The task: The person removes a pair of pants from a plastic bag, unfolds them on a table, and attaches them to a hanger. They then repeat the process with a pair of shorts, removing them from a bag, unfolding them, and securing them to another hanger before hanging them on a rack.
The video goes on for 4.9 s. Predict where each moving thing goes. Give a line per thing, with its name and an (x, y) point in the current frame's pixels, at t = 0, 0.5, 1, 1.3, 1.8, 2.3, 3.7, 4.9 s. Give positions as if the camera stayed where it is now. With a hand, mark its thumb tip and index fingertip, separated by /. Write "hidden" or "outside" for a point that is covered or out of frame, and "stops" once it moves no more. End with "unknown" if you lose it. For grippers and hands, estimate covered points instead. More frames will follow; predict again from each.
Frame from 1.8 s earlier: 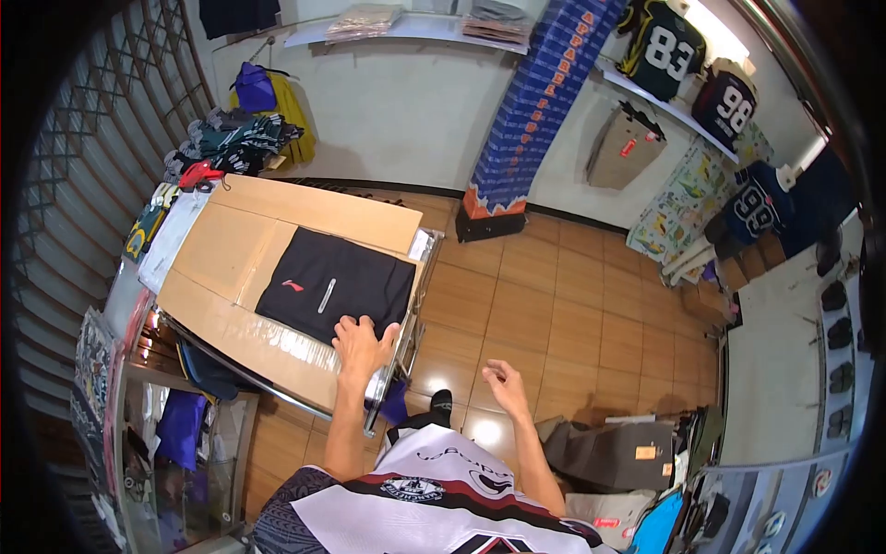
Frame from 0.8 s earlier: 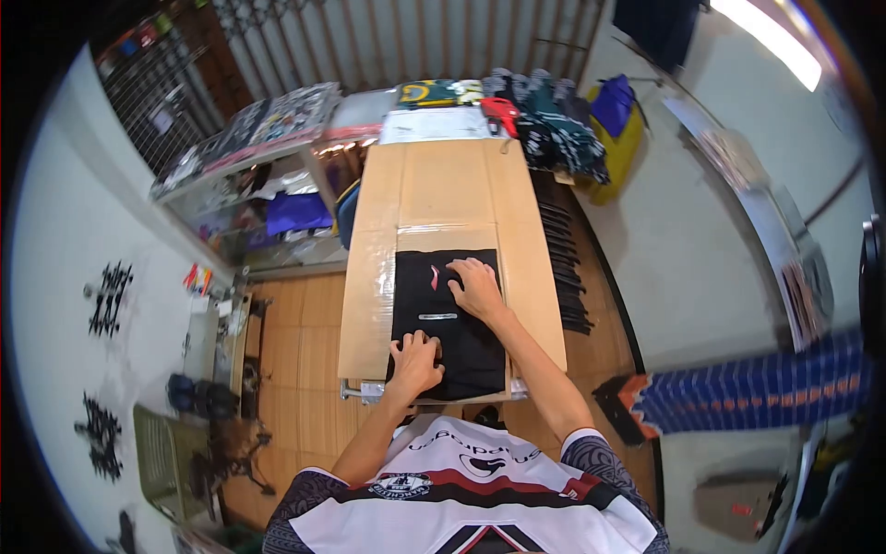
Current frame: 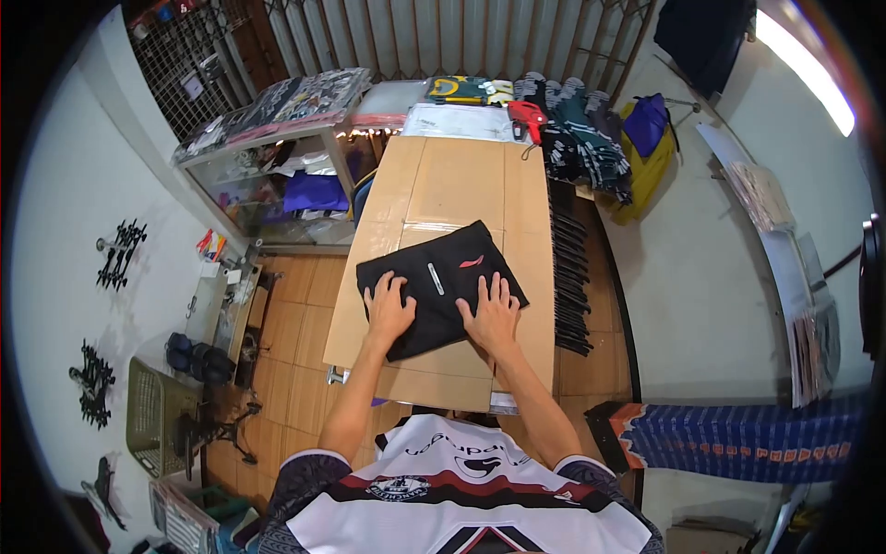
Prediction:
black shorts: (440, 288) (452, 276) (450, 266) (446, 277) (440, 313) (438, 320) stops
left hand: (409, 299)/(403, 281) (411, 246)/(404, 225) (417, 254)/(415, 247) (406, 329)/(400, 322) (386, 396)/(389, 388) (380, 438)/(379, 430) (202, 412)/(204, 406) (114, 286)/(113, 288)
right hand: (461, 303)/(483, 278) (441, 315)/(476, 288) (442, 303)/(479, 278) (527, 307)/(510, 307) (496, 399)/(509, 392) (473, 445)/(486, 438) (251, 380)/(261, 371) (133, 244)/(136, 249)

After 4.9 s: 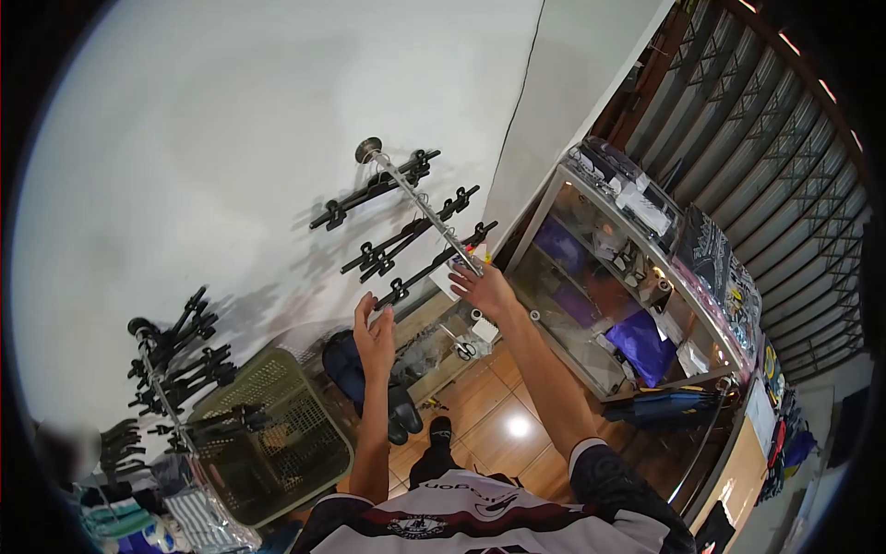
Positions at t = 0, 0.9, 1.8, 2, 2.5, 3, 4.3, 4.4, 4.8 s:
black clip hanger: (436, 263) (574, 497) outside outside outside outside (734, 518) stops
left hand: (389, 310)/(370, 295) (533, 483)/(534, 477) outside outside outside (707, 551)/(704, 545) (724, 513)/(722, 500) stops
right hand: (476, 257)/(465, 261) (573, 498)/(571, 494) outside outside outside outside (739, 532)/(738, 531) (739, 532)/(739, 531) (735, 517)/(740, 509)

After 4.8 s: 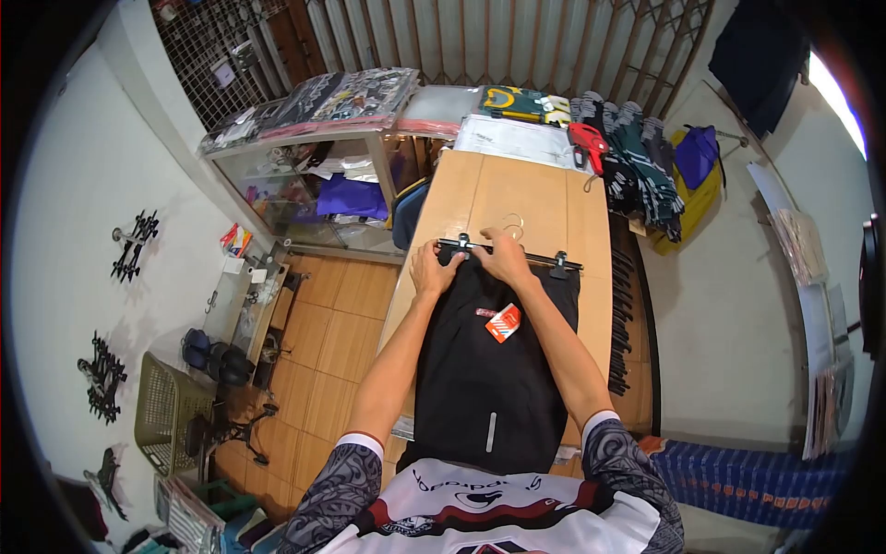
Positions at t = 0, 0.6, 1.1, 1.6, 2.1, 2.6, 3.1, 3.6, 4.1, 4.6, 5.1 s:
black shorts: (494, 357) (490, 354) (485, 354) (487, 355) (486, 357) (492, 361) (503, 363) (511, 364) (516, 361) (519, 363) (514, 368)
left hand: (461, 257)/(437, 243) (455, 257)/(443, 249) (455, 255)/(443, 246) (452, 253)/(439, 244) (446, 252)/(434, 244) (446, 257)/(437, 239) (458, 253)/(451, 232) (575, 238)/(548, 250) (577, 219)/(554, 238) (579, 229)/(559, 244) (565, 256)/(556, 251)
right hand: (481, 247)/(488, 233) (465, 225)/(469, 229) (473, 217)/(477, 221) (468, 222)/(471, 224) (461, 230)/(465, 232) (506, 259)/(517, 239) (558, 284)/(571, 274) (561, 284)/(571, 274) (563, 281)/(569, 276) (572, 275)/(571, 273) (564, 283)/(571, 274)

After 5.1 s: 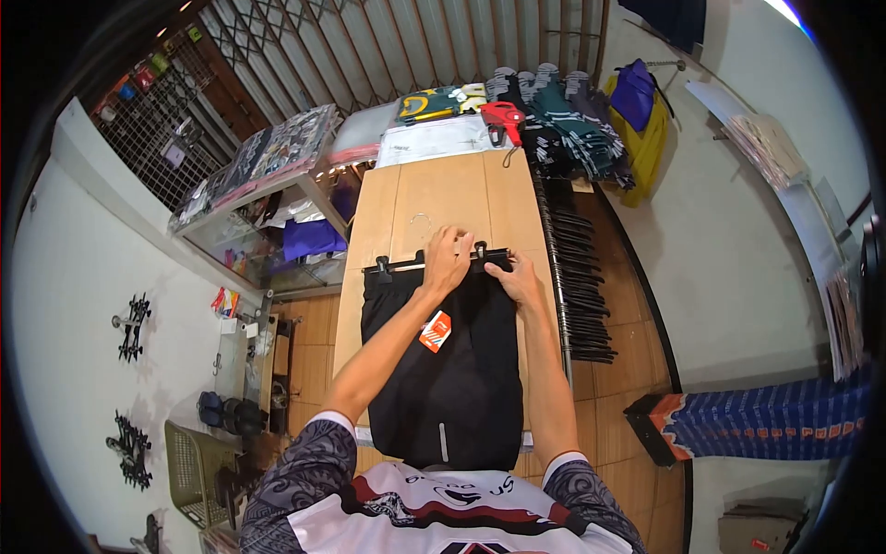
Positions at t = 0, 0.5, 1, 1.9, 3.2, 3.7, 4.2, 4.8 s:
black shorts: (443, 363) (446, 364) (444, 460) outside hidden hidden hidden hidden
black clip hanger: (431, 259) (441, 261) (479, 411) outside hidden hidden hidden hidden
left hand: (468, 239)/(462, 236) (373, 296)/(375, 295) (359, 449)/(363, 445) outside unknown
right hand: (486, 265)/(495, 255) (501, 283)/(506, 268) (527, 503)/(540, 487) outside unknown

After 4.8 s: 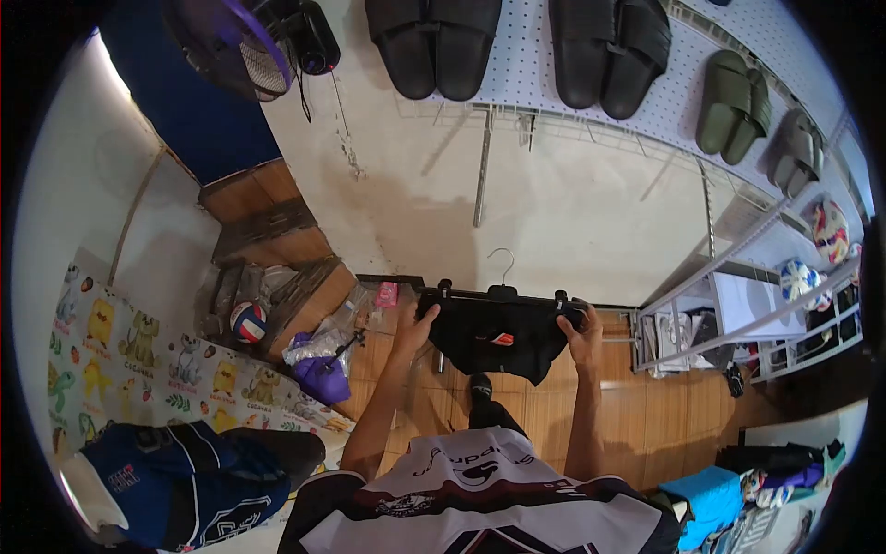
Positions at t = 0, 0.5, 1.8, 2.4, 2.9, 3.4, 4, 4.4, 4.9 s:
black shorts: (498, 337) (487, 262) (479, 247) (477, 268) (476, 263) (480, 243) hidden hidden hidden
black clip hanger: (501, 295) (487, 249) (481, 230) (476, 245) (474, 243) (486, 219) hidden hidden hidden
left hand: (438, 304)/(437, 300) (436, 236)/(430, 235) (423, 305)/(417, 301) (431, 212)/(422, 212) (429, 209)/(420, 211) (424, 418)/(425, 420) outside outside outside
right hand: (560, 318)/(573, 300) (543, 237)/(551, 224) (528, 246)/(541, 233) (538, 234)/(539, 235) (534, 232)/(534, 232) (518, 355)/(522, 352) (431, 471)/(434, 469) (391, 552)/(394, 548) outside

